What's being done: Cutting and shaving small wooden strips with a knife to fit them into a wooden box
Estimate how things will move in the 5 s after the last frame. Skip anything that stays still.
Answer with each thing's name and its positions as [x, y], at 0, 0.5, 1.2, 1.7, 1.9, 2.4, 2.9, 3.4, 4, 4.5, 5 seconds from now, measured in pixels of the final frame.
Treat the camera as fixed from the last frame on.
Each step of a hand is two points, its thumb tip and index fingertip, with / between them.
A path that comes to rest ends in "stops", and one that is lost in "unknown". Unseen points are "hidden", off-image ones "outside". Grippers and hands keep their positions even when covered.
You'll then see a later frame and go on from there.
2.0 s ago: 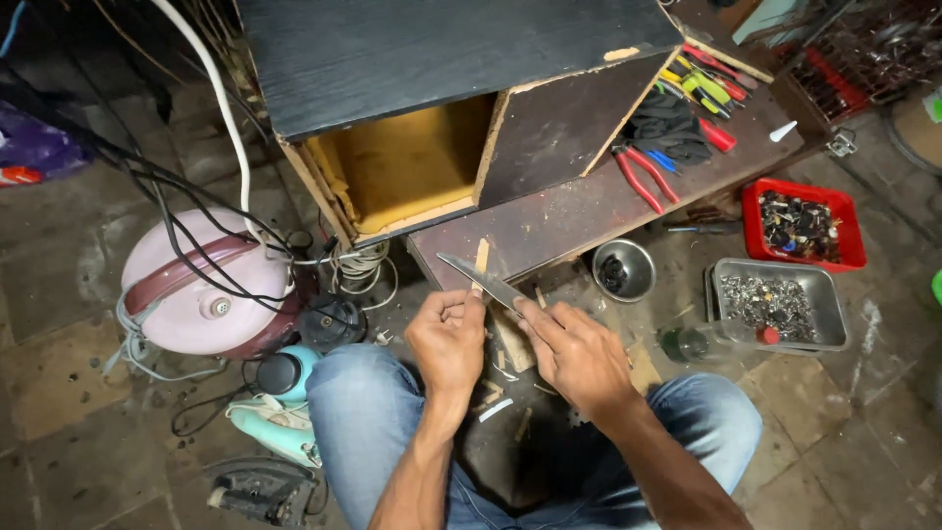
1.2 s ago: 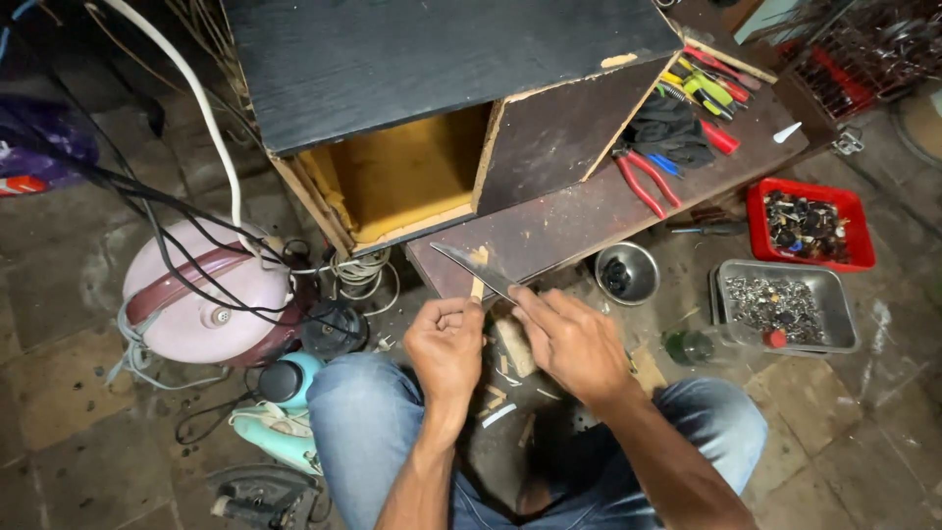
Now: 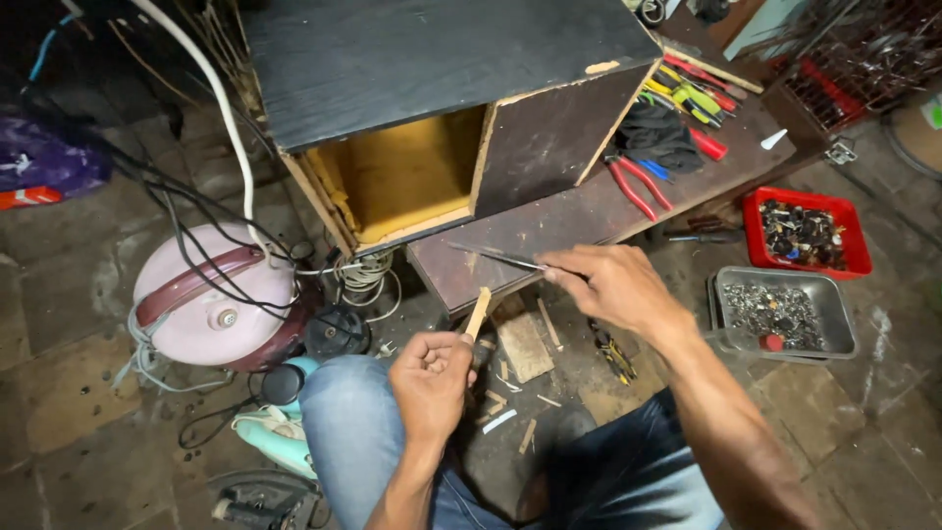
knife with red handle: [518, 262] [556, 335] [540, 341] [580, 353] stops
thin wooden strip: [477, 315] [494, 336] [504, 337] [504, 335] [498, 351] [499, 337] [515, 342] [503, 355] [522, 336] [543, 355] [591, 227]
left hand: [463, 339]/[465, 342] [485, 358]/[487, 364] [493, 356]/[493, 355] [495, 361]/[488, 360] [491, 367]/[480, 366] [492, 361]/[483, 364] [500, 345]/[492, 356] [491, 320]/[485, 320] [514, 307]/[524, 311] [544, 325]/[552, 323] [516, 268]/[527, 243]
right hand: [548, 275]/[535, 260] [600, 361]/[583, 339] [531, 352]/[535, 348] [495, 339]/[491, 349] [497, 325]/[499, 339] [490, 346]/[491, 352] [508, 333]/[500, 341] [516, 379]/[508, 386] [523, 340]/[520, 357] [555, 348]/[559, 338] [610, 229]/[610, 225]

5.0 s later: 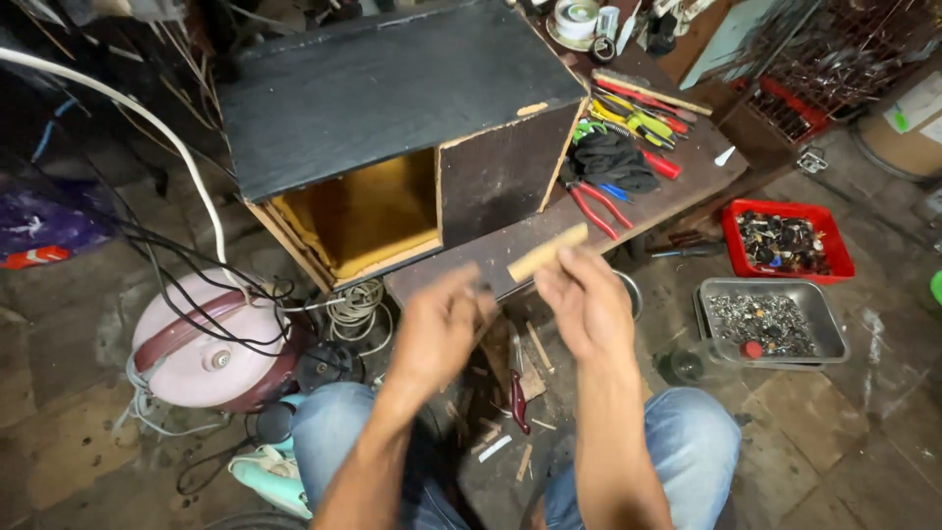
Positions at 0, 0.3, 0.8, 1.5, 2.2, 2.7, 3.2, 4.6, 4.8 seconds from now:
knife with red handle: [517, 383] [517, 383] [517, 383] [517, 383] [517, 383] [517, 383] [517, 370] [529, 304] [415, 328]
thin wooden strip: [548, 253] [500, 149] [493, 130] [494, 133] [492, 129] [473, 242] [445, 292] [391, 288] [407, 292]
left hand: [473, 295]/[484, 272] [453, 173]/[421, 151] [448, 146]/[426, 145] [447, 157]/[434, 164] [453, 139]/[445, 146] [443, 267]/[444, 264] [429, 316]/[421, 303] [370, 320]/[367, 322] [397, 322]/[397, 323]
right hand: [565, 253]/[565, 250] [516, 148]/[523, 162] [504, 130]/[507, 139] [504, 131]/[509, 142] [502, 130]/[504, 141] [530, 289]/[524, 298] [511, 404]/[529, 387] [546, 337]/[522, 347] [481, 365]/[479, 335]

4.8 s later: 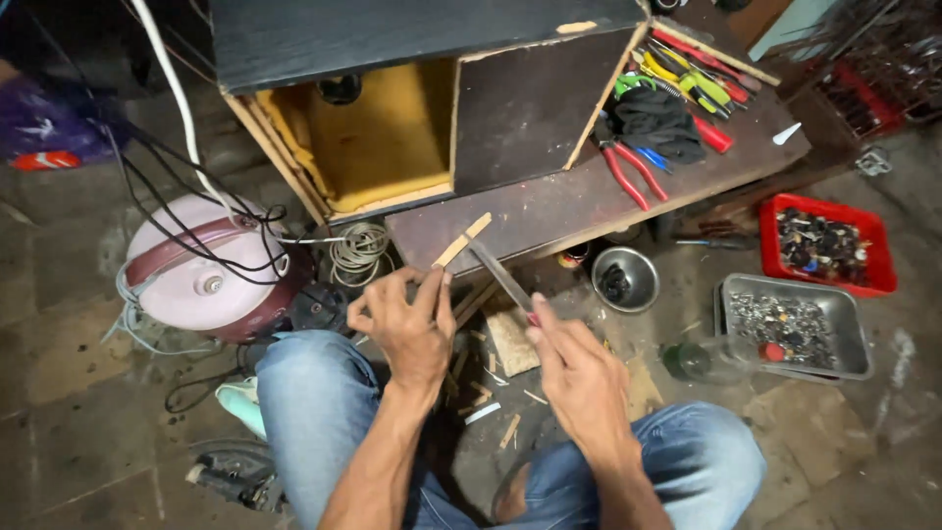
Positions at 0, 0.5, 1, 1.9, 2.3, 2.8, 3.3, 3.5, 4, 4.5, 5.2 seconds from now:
knife with red handle: [508, 286] [493, 305] [489, 296] [496, 284] [500, 286] [495, 272] [513, 261] [520, 280] [525, 374] [530, 361] [530, 361]
thin wooden strip: [461, 241] [474, 256] [481, 253] [482, 255] [489, 253] [486, 249] [486, 247] [487, 249] [492, 272] [461, 262] [487, 255]
left hand: [444, 274]/[444, 275] [459, 296]/[455, 283] [436, 315]/[454, 290] [457, 315]/[458, 289] [464, 305]/[462, 302] [471, 307]/[471, 282] [471, 306]/[469, 286] [474, 300]/[468, 303] [468, 299]/[460, 294] [435, 298]/[428, 289] [457, 279]/[452, 278]
right hand: [535, 335]/[534, 301] [526, 346]/[524, 318] [521, 348]/[520, 316] [524, 321]/[526, 298] [525, 324]/[528, 298] [521, 309]/[524, 281] [535, 299]/[538, 274] [553, 326]/[548, 296] [521, 380]/[522, 365] [551, 320]/[560, 290] [527, 311]/[511, 303]

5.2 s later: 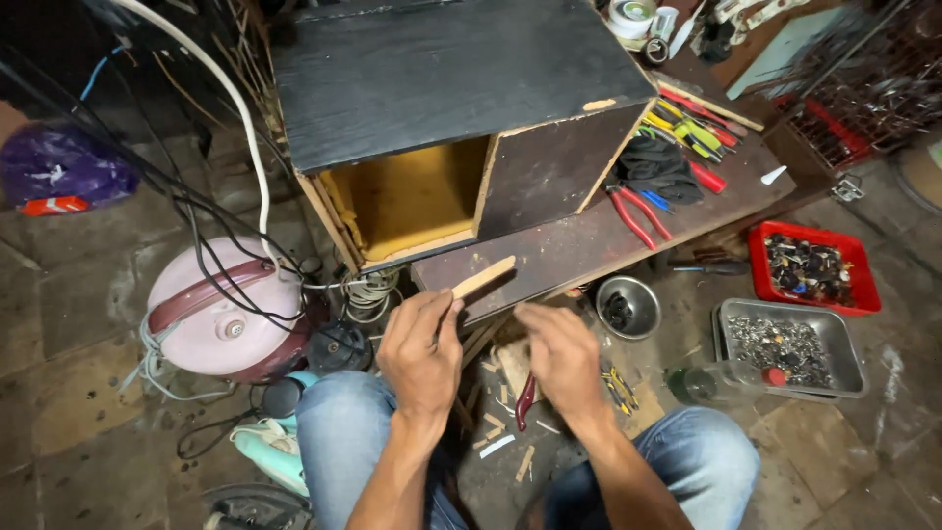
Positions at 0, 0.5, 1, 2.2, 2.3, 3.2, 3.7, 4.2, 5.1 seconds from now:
knife with red handle: [527, 392] [527, 392] [527, 392] [527, 392] [527, 392] [527, 392] [544, 368] [590, 364] [540, 306]
thin wooden strip: [483, 277] [557, 182] [556, 126] [552, 123] [552, 123] [520, 214] [538, 238] [503, 295] [498, 290]
left hand: [457, 299]/[453, 299] [518, 195]/[506, 178] [520, 148]/[490, 133] [522, 139]/[503, 134] [524, 140]/[505, 135] [481, 244]/[477, 236] [501, 258]/[500, 253] [467, 277]/[471, 271] [497, 308]/[493, 300]
right hand: [528, 329]/[512, 322] [585, 182]/[577, 192] [587, 123]/[577, 142] [576, 115]/[570, 134] [575, 117]/[570, 137] [553, 356]/[555, 353] [519, 398]/[544, 389] [580, 391]/[560, 392] [566, 347]/[556, 322]

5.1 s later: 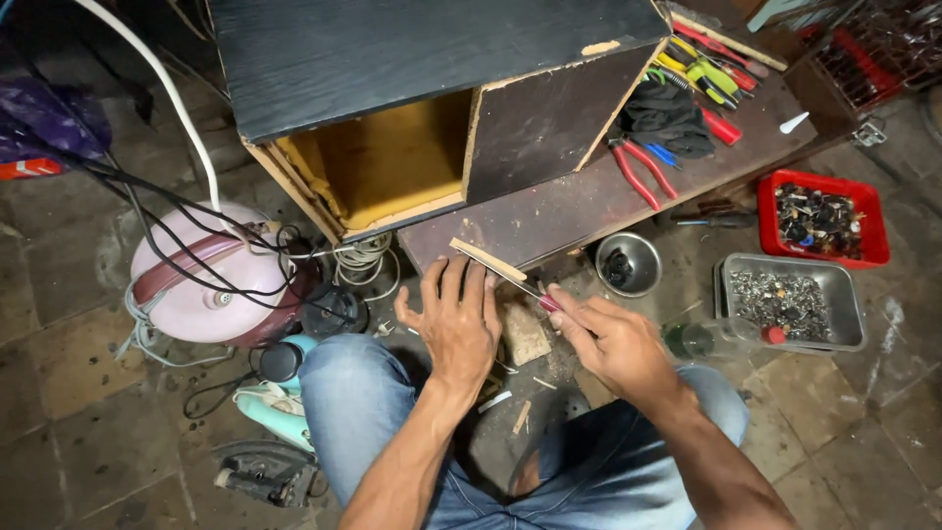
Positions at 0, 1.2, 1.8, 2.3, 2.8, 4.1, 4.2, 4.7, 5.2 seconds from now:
knife with red handle: [527, 289] [594, 223] [594, 233] [560, 210] [572, 211] [551, 344] [577, 366] [540, 219] [628, 263]
thin wooden strip: [487, 259] [497, 245] stops
left hand: [487, 278]/[482, 269] [506, 269]/[506, 273] [508, 264]/[506, 268] [502, 266]/[504, 273] [504, 269]/[501, 272] [501, 276]/[501, 272] [508, 276]/[506, 269] [512, 269]/[506, 269] [517, 285]/[516, 275]
right hand: [558, 318]/[549, 292] [573, 326]/[572, 307] [560, 347]/[559, 304] [544, 329]/[545, 289] [540, 324]/[542, 287] [549, 325]/[544, 292] [554, 322]/[551, 292] [539, 312]/[539, 275] [563, 320]/[558, 288]

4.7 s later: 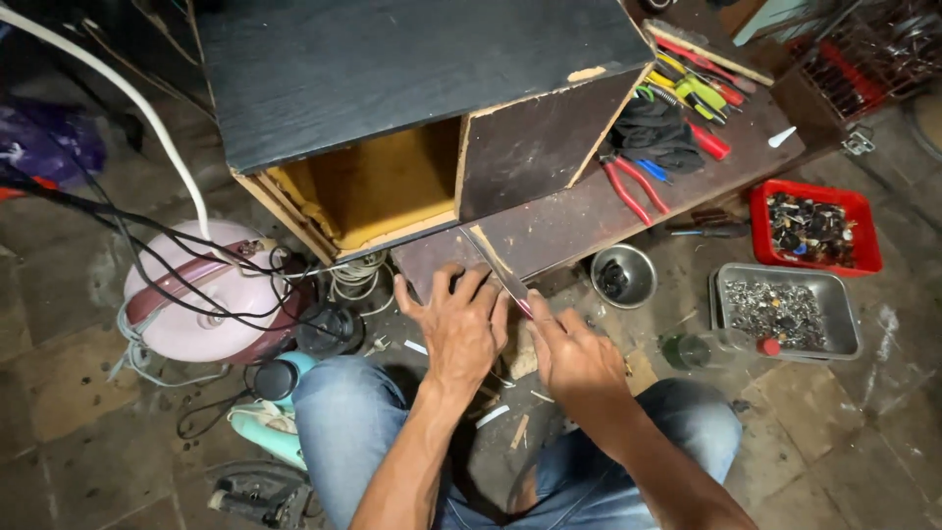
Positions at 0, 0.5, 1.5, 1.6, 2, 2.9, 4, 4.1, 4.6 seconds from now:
knife with red handle: [508, 283] [529, 295] [510, 279] [519, 282] [513, 277] [522, 277] [519, 276] [516, 268] [510, 267]
thin wooden strip: [490, 255] [492, 260] [498, 258] [495, 257] [494, 258] [499, 266] [501, 264] [510, 275] [504, 273]
left hand: [503, 290]/[497, 290] [509, 307]/[508, 296] [508, 299]/[511, 303] [511, 298]/[512, 301] [514, 296]/[512, 304] [524, 300]/[522, 308] stops
right hand: [531, 332]/[531, 296] [555, 341]/[550, 308] [540, 324]/[531, 290] [550, 330]/[543, 297] [537, 321]/[530, 289] [559, 321]/[549, 291] [556, 319]/[546, 292] [549, 310]/[541, 287] [539, 308]/[537, 285]

